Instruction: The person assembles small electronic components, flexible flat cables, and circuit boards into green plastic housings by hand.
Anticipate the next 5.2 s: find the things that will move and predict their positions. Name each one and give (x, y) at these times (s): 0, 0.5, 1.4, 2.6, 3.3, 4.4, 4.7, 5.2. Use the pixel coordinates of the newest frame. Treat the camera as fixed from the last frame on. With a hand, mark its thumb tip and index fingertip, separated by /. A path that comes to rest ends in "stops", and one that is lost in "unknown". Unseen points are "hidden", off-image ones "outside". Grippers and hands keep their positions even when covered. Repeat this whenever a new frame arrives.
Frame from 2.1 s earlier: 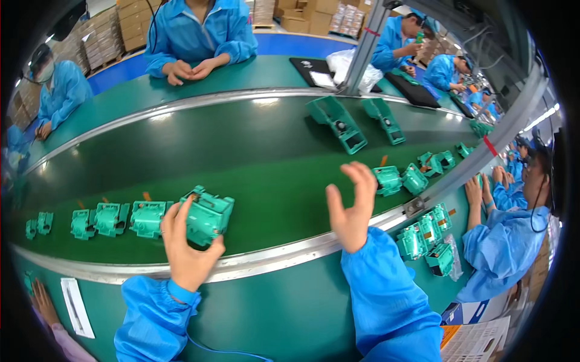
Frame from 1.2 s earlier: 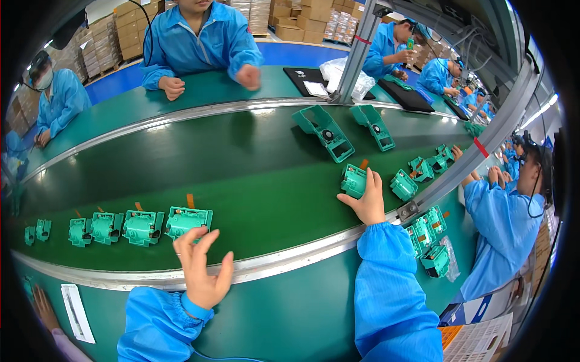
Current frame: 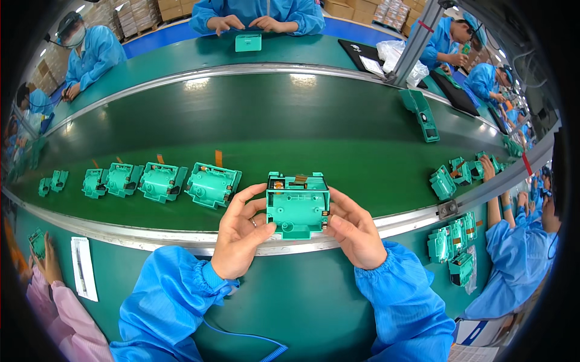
green plastic housing with flex cable: (297, 206) (298, 211) (307, 216) (290, 218) (238, 183) (219, 186) stops
green plastic housing with flex cable: (442, 183) (442, 183) (442, 183) (442, 183) hidden (308, 217) (306, 217) (302, 213)
left hand: (275, 227)/(264, 183) (275, 232)/(268, 186) (280, 244)/(276, 199) (282, 249)/(265, 197) (245, 198)/(220, 160) (283, 241)/(276, 192) (282, 240)/(275, 192) (282, 237)/(271, 187)
right hand: (330, 219)/(322, 189) (329, 215)/(311, 200) (339, 211)/(310, 201) (319, 235)/(311, 217) (399, 181)/(425, 149) (304, 250)/(319, 204) (307, 244)/(330, 190) (315, 247)/(330, 185)

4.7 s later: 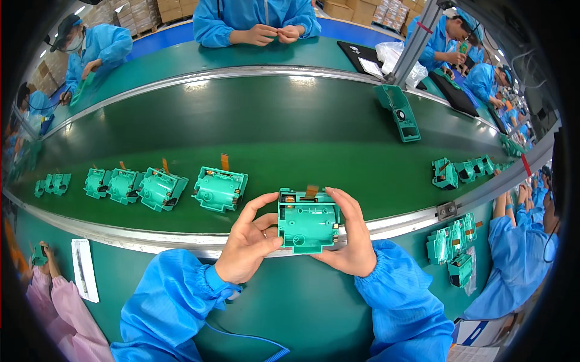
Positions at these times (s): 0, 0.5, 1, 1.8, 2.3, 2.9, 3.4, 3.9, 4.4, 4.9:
green plastic housing with flex cable: (308, 220) (305, 216) (303, 214) (288, 216) (300, 218) (300, 217) (262, 188) (242, 192) stops
green plastic housing with flex cable: (444, 173) (444, 173) (444, 173) (444, 173) (444, 173) (444, 173) (444, 173) (428, 171) (412, 176) (334, 215)
left hand: (284, 243)/(276, 194) (283, 240)/(272, 189) (282, 244)/(274, 192) (294, 257)/(262, 191) (290, 249)/(274, 203) (289, 246)/(278, 199) (253, 208)/(244, 172) (258, 214)/(248, 180) (276, 236)/(282, 214) (310, 254)/(310, 216)
right hand: (309, 247)/(332, 192) (317, 250)/(331, 187) (328, 232)/(325, 187) (316, 241)/(314, 212) (327, 225)/(313, 223) (325, 225)/(315, 217) (415, 173)/(440, 152) (416, 166)/(438, 146) (399, 188)/(424, 161) (327, 252)/(350, 184)

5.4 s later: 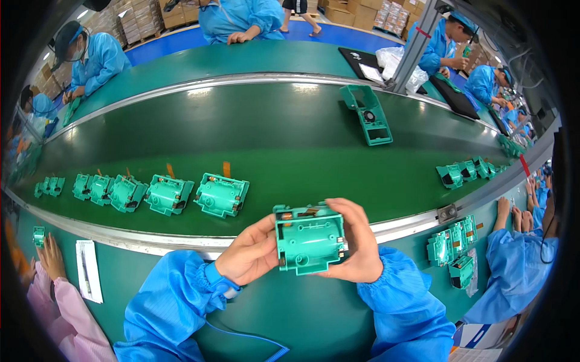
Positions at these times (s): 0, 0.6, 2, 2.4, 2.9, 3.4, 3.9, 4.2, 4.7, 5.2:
green plastic housing with flex cable: (309, 238) (302, 220) (293, 222) (295, 229) (306, 236) (315, 241) (284, 216) (279, 221) (246, 192) (240, 197)
green plastic housing with flex cable: (449, 176) (449, 176) (449, 176) (449, 176) (449, 176) (449, 176) (449, 176) (449, 176) (449, 176) (432, 182)
left hand: (273, 238)/(295, 218) (283, 247)/(282, 200) (300, 259)/(269, 204) (291, 255)/(264, 210) (290, 256)/(291, 225) (289, 258)/(307, 237) (250, 221)/(292, 211) (237, 222)/(291, 214) (254, 211)/(238, 174) (248, 211)/(220, 170)
right hand: (312, 270)/(330, 204) (317, 259)/(338, 192) (323, 241)/(316, 219) (330, 244)/(315, 225) (327, 236)/(318, 210) (330, 238)/(321, 228) (338, 227)/(328, 211) (330, 232)/(325, 217) (334, 225)/(335, 204) (437, 201)/(439, 155)

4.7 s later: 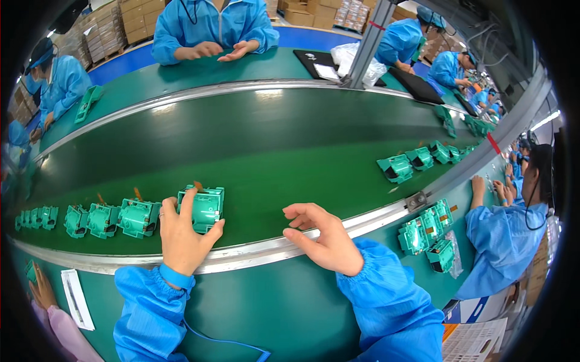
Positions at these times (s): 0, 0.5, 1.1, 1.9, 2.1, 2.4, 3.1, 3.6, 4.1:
green plastic housing with flex cable: (201, 208) (195, 214) (181, 213) stops
green plastic housing with flex cable: (395, 167) (398, 173) (317, 227) (282, 231) (284, 229) (289, 230) (284, 226) (292, 236) (271, 235)
left hand: (215, 225)/(194, 191) (209, 226)/(176, 189) (273, 262)/(266, 221) (264, 252)/(256, 209) (266, 251)/(256, 207) (272, 253)/(261, 207) (268, 252)/(255, 206) (273, 259)/(265, 212) (250, 249)/(268, 216)
right hand: (292, 232)/(291, 210) (406, 191)/(403, 144) (324, 247)/(325, 187) (315, 243)/(317, 201) (315, 237)/(309, 203) (314, 239)/(312, 204) (308, 248)/(310, 202) (315, 257)/(303, 228) (314, 247)/(313, 228)

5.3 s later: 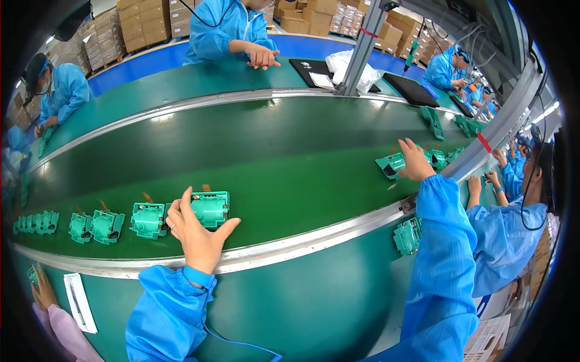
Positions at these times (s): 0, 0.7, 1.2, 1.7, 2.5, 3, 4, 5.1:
green plastic housing with flex cable: (208, 209) (148, 216) stops
green plastic housing with flex cable: (392, 165) (271, 237) (271, 240) (279, 233) (281, 229) (277, 231) (229, 212) (205, 212)
green plastic housing with flex cable: (436, 159) (436, 159) (436, 159) (436, 159) (436, 159) (436, 159) (436, 159) (399, 161)
left hand: (230, 221)/(190, 190) (265, 255)/(266, 232) (252, 248)/(259, 227) (263, 254)/(261, 224) (259, 245)/(265, 223) (277, 263)/(264, 216) (244, 231)/(209, 193) (256, 245)/(248, 224)
right hand: (401, 176)/(401, 139) (299, 259)/(286, 203) (288, 267)/(301, 217) (297, 258)/(298, 229) (310, 235)/(298, 214) (302, 246)/(295, 225) (297, 244)/(293, 229) (400, 177)/(399, 145)

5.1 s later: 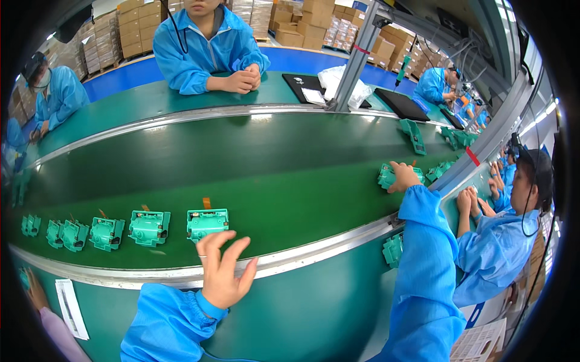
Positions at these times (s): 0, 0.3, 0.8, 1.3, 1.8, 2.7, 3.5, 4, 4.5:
green plastic housing with flex cable: (390, 176) (314, 213) (269, 252) (271, 244) (275, 243) (291, 238) (312, 236) (315, 235) (324, 236)
left hand: (249, 259)/(241, 239) (268, 281)/(263, 251) (260, 273)/(254, 229) (258, 267)/(246, 224) (259, 267)/(249, 223) (260, 265)/(252, 222) (263, 268)/(256, 221) stops
right hand: (391, 192)/(391, 161) (332, 234)/(322, 187) (291, 276)/(288, 245) (304, 253)/(296, 225) (302, 252)/(293, 226) (307, 254)/(293, 227) (314, 261)/(296, 232) (313, 258)/(295, 239) (319, 261)/(300, 242)

